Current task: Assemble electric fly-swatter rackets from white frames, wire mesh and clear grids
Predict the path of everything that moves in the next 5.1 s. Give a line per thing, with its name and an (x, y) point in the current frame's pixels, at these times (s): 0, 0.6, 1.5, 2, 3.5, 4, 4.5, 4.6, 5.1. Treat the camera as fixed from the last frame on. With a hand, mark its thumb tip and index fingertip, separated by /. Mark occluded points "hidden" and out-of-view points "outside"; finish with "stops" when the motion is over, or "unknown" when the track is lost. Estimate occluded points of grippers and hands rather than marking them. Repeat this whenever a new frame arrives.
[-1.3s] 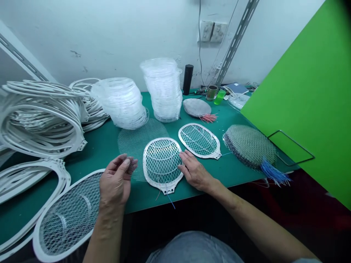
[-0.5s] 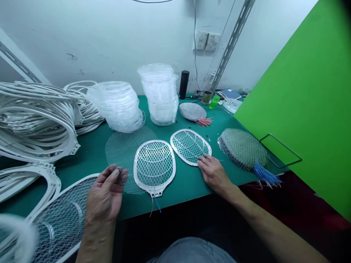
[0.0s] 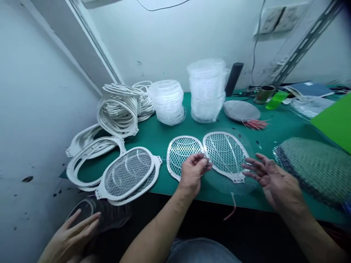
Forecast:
round fine wire mesh with red lead: (231, 161) (240, 154) (230, 151) (223, 154) (220, 151) (219, 150) (220, 151) stops
left hand: (211, 159)/(204, 156) (203, 177)/(207, 172) (216, 159)/(215, 150) (214, 169)/(214, 159) (210, 162)/(209, 153) (211, 164)/(209, 154) (225, 153)/(221, 143) stops
right hand: (264, 161)/(254, 155) (259, 149)/(261, 142) (247, 146)/(248, 139) (237, 146)/(237, 139) (233, 146)/(238, 150) (232, 153)/(235, 149) (232, 153)/(234, 148) (232, 154)/(234, 149) (221, 139)/(216, 135)

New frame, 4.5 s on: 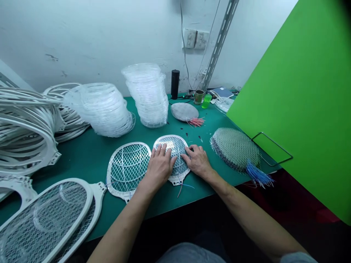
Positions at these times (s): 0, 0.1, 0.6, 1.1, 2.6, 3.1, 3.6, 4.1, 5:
left hand: (175, 158)/(171, 149) (176, 155)/(173, 146) (176, 156)/(173, 146) (176, 155)/(172, 146) (182, 175)/(180, 162) (183, 179)/(180, 161) (182, 181)/(180, 162) (183, 180)/(180, 161) (179, 182)/(181, 162)
right hand: (182, 155)/(184, 149) (182, 156)/(184, 150) (171, 144)/(167, 141) (172, 145)/(168, 141) (180, 190)/(185, 196) (182, 189)/(177, 189) (183, 190)/(179, 190) (184, 189)/(179, 191) (181, 189)/(176, 190)

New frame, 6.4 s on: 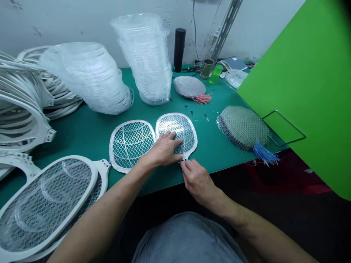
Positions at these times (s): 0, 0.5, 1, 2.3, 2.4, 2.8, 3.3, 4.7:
white racket frame half with mesh and clear grid: (133, 145) (133, 145) (133, 145) (133, 152) (134, 155) (137, 158) (137, 167) (151, 143)
left hand: (183, 159)/(184, 140) (183, 159)/(184, 140) (182, 158)/(180, 137) (142, 195)/(134, 181) (145, 194)/(134, 181) (160, 195)/(151, 180) (141, 202)/(149, 188) (135, 180)/(132, 169)
right hand: (186, 169)/(180, 168) (184, 178)/(184, 182) (185, 151)/(186, 137) (184, 143)/(187, 130) (184, 143)/(186, 130) (185, 143)/(188, 131) (185, 143)/(186, 130) (181, 126)/(176, 130)

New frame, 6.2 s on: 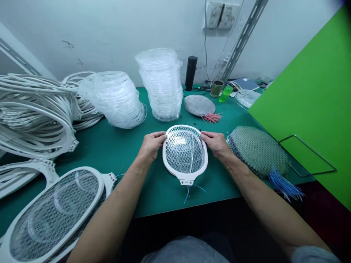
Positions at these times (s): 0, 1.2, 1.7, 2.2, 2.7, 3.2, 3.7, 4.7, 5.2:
right hand: (198, 135)/(198, 133) (197, 132)/(196, 131) (195, 134)/(193, 133) (195, 135)/(194, 134) (196, 134)/(194, 137) (195, 135)/(194, 139) stops

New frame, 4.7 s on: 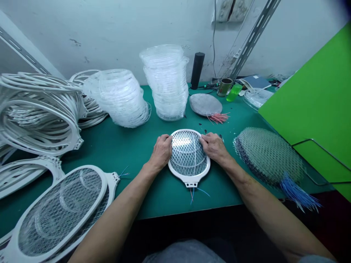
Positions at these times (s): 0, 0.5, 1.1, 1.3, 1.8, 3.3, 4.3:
left hand: (171, 142)/(174, 138) (177, 140)/(177, 131) (184, 139)/(184, 131) (184, 139)/(183, 131) (186, 141)/(183, 131) (185, 141)/(181, 130) (186, 155)/(180, 141)
right hand: (200, 139)/(200, 142) (197, 140)/(200, 141) (190, 136)/(190, 131) (189, 136)/(187, 130) (189, 138)/(190, 129) (191, 147)/(199, 136) (191, 146)/(198, 135)

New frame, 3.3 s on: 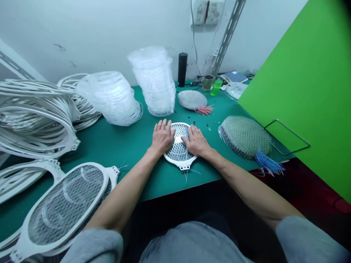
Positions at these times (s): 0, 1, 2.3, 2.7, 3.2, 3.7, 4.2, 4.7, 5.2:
white racket frame half with mesh and clear grid: (179, 145) (178, 142) (179, 146) (179, 147) (179, 145) (179, 146) (179, 153) (180, 150) (182, 150)
white racket frame half with mesh and clear grid: (179, 144) (178, 141) (179, 146) (179, 147) (179, 145) (179, 145) (179, 152) (180, 150) (182, 149)
left hand: (176, 132)/(171, 123) (178, 144)/(172, 133) (166, 125)/(166, 127) (166, 125)/(168, 126) (166, 125)/(167, 125) (167, 125)/(168, 124) (167, 128)/(167, 131) (173, 134)/(170, 132) (178, 144)/(170, 134)
right hand: (181, 137)/(188, 128) (181, 136)/(187, 126) (184, 123)/(182, 125) (185, 123)/(183, 125) (185, 123)/(186, 127) (186, 123)/(184, 126) (186, 128)/(185, 132) stops

